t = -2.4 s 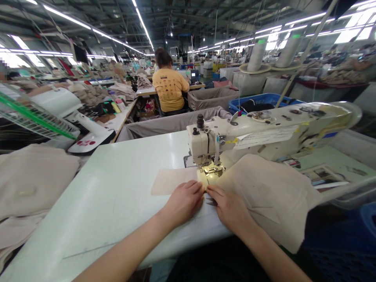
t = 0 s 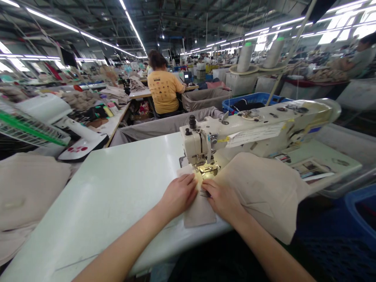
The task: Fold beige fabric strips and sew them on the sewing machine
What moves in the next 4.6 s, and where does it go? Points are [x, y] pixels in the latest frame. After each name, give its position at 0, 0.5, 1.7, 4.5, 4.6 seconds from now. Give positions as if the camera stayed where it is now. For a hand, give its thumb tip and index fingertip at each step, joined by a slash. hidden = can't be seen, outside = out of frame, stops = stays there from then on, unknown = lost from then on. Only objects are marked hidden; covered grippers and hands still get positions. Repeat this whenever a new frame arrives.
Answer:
beige fabric strip: [197, 197] [196, 183] [189, 191] [184, 190] [184, 190]
small metal thread snips: [206, 193] [213, 188] [215, 190] hidden [231, 203]
left hand: [195, 190]/[198, 185] [197, 190]/[201, 185] [191, 202]/[196, 191] [188, 212]/[190, 206] [187, 212]/[190, 206]
right hand: [211, 194]/[201, 190] [215, 190]/[209, 187] [216, 191]/[211, 187] [234, 209]/[229, 214] [221, 202]/[220, 215]

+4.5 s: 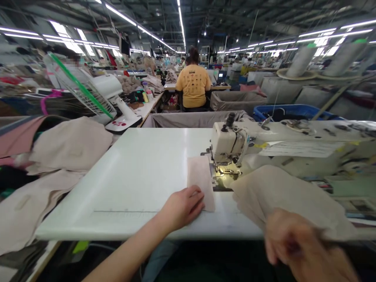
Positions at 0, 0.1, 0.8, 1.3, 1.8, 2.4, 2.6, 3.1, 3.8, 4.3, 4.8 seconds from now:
beige fabric strip: [200, 182] [200, 182] [200, 182] [200, 182] [200, 182] [204, 141] [214, 125] stops
beige fabric strip: [288, 196] [288, 196] [288, 196] [288, 196] [288, 196] [288, 196] [298, 200] [291, 200] [217, 208] [204, 188] [201, 190]
small metal thread snips: hidden [252, 210] [240, 202] [241, 203] [241, 203] [239, 204] [279, 217] [295, 223] [241, 238] [247, 197] [236, 202]
left hand: [202, 204]/[204, 199] [201, 203]/[204, 199] [201, 209]/[205, 201] [204, 211]/[205, 202] [203, 211]/[205, 202] [201, 171]/[200, 161] [210, 177]/[209, 173] [256, 206]/[278, 200] [179, 210]/[197, 208] [184, 187]/[181, 197] [176, 187]/[176, 177]
right hand: [256, 216]/[247, 220] [242, 204]/[235, 217] [229, 195]/[227, 209] [230, 196]/[227, 209] [230, 197]/[228, 210] [232, 196]/[226, 206] [265, 213]/[261, 209] [285, 216]/[278, 215] [239, 236]/[227, 219] [233, 191]/[240, 195] [222, 197]/[221, 195]

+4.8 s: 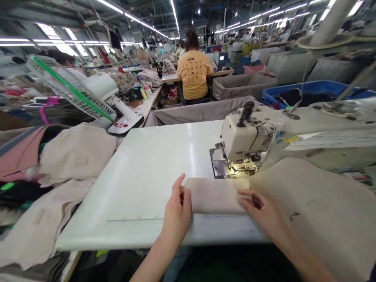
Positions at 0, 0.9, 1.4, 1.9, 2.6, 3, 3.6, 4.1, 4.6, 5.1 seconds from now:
beige fabric strip: [217, 195] [216, 199] [216, 200] [216, 200] [215, 196] [214, 196] [215, 197] [214, 190] [222, 172] [222, 170]
small metal thread snips: [256, 202] [257, 201] [256, 200] [256, 200] [256, 196] [254, 197] [254, 195] [241, 199] [236, 199] [236, 197]
left hand: [188, 190]/[186, 178] [189, 201]/[197, 196] [188, 201]/[196, 199] [188, 200]/[195, 197] [190, 196]/[194, 196] [191, 195]/[193, 196] [190, 195]/[194, 196] [190, 180]/[194, 181] [221, 161]/[221, 156] [223, 159]/[224, 157]
right hand: [240, 198]/[238, 194] [240, 198]/[240, 196] [240, 197]/[241, 197] [240, 198]/[241, 197] [243, 191]/[240, 194] [243, 193]/[239, 197] [242, 191]/[238, 195] [241, 196]/[238, 195] [231, 196]/[231, 190] [232, 194]/[232, 190]

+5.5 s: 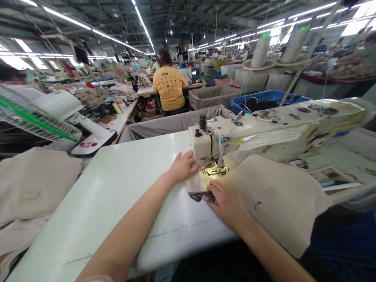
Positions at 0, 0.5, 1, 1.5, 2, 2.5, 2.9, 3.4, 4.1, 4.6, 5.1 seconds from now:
beige fabric strip: [196, 177] [193, 168] [187, 156] [185, 157] [180, 194] [179, 183] [179, 173] [177, 173] [171, 196] [190, 197] [189, 196]
small metal thread snips: [211, 198] [213, 202] [208, 189] [212, 195] [217, 206] [211, 193] [210, 187] [211, 194] [211, 192] [228, 192] [220, 203]
left hand: [197, 166]/[200, 162] [204, 199]/[209, 190] [200, 180]/[204, 178] [200, 184]/[203, 176] [208, 209]/[210, 200] [207, 198]/[207, 193] [204, 184]/[204, 179] [203, 184]/[205, 175] [198, 207]/[201, 193] [175, 184]/[172, 185] [170, 188]/[167, 189]
right hand: [207, 197]/[209, 196] [211, 200]/[206, 189] [207, 188]/[204, 183] [211, 194]/[208, 188] [216, 205]/[210, 197] [213, 195]/[209, 191] [211, 188]/[207, 182] [212, 195]/[209, 191] [213, 193]/[210, 188] [223, 190]/[217, 185] [229, 208]/[214, 205]

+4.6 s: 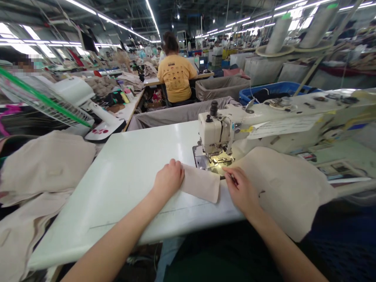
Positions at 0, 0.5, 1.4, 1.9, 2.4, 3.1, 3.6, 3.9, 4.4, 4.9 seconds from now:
beige fabric strip: [195, 182] [195, 181] [189, 181] [186, 178] [187, 172] [186, 170] [188, 166] [186, 158] stops
small metal thread snips: [233, 179] [224, 188] [226, 184] [222, 194] [221, 189] [219, 186] [219, 186] [215, 175] [216, 184] [215, 183]
left hand: [182, 170]/[178, 171] [177, 173]/[174, 174] [210, 186]/[215, 176] [211, 184]/[217, 174] [210, 177]/[215, 167] [210, 175]/[214, 166] [212, 186]/[214, 182] [210, 172]/[211, 172] [207, 170]/[212, 166] [206, 170]/[211, 162]
right hand: [228, 176]/[222, 172] [233, 193]/[218, 190] [224, 183]/[217, 182] [232, 197]/[214, 189] [226, 189]/[214, 185] [225, 187]/[213, 182] [225, 188]/[212, 178] [220, 175]/[210, 170] [220, 183]/[211, 175] [221, 184]/[210, 174]

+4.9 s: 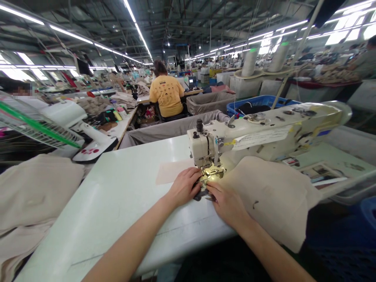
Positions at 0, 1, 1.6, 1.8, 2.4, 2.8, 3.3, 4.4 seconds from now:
beige fabric strip: [179, 171] [205, 199] [201, 183] [200, 183] [193, 184] [184, 160] [187, 133] hidden
beige fabric piece: [272, 197] [272, 197] [272, 197] [272, 197] [272, 197] [272, 197] [266, 187] [231, 210]
small metal thread snips: [210, 197] [213, 197] [219, 189] [218, 190] [218, 191] [226, 191] [270, 230] [303, 226]
left hand: [200, 183]/[204, 175] [202, 194]/[204, 188] [205, 204]/[209, 192] [206, 207]/[209, 193] [199, 211]/[203, 196] [187, 192]/[192, 182] [194, 186]/[196, 180] [201, 232]/[212, 227]
right hand: [216, 196]/[204, 188] [217, 199]/[208, 193] [223, 193]/[217, 188] [221, 193]/[216, 189] [221, 193]/[215, 188] [225, 189]/[219, 186] [268, 228]/[260, 211] [277, 210]/[272, 207]

